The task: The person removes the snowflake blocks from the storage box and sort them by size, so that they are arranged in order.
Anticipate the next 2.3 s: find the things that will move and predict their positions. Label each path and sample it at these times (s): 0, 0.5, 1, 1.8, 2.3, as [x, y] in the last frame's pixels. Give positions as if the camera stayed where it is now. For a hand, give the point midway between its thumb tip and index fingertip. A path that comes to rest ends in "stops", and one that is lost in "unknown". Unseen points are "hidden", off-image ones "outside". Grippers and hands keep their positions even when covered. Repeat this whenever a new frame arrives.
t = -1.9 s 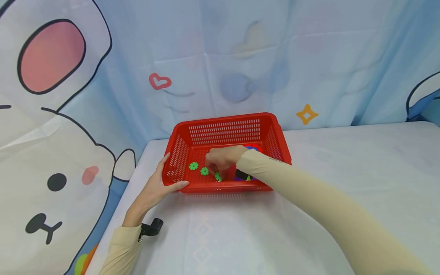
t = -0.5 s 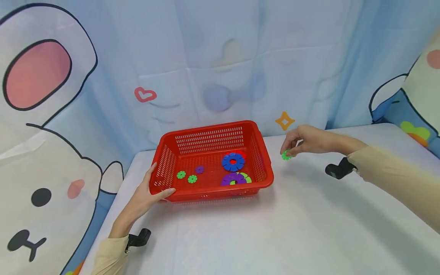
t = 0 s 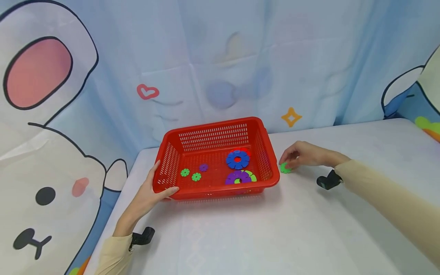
right hand: [292, 165] [289, 165] [288, 166] [291, 164] [281, 139]

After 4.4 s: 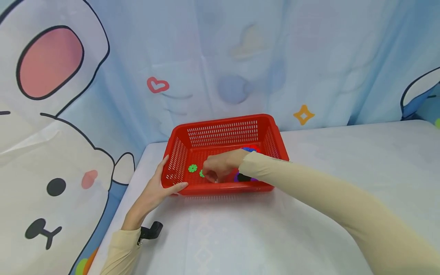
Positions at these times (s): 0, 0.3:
small white snowflake block: [216, 180] [225, 168]
right hand: [228, 183] [237, 170]

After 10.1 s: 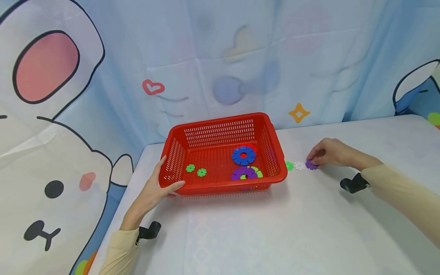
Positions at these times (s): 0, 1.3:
right hand: [320, 161] [290, 132]

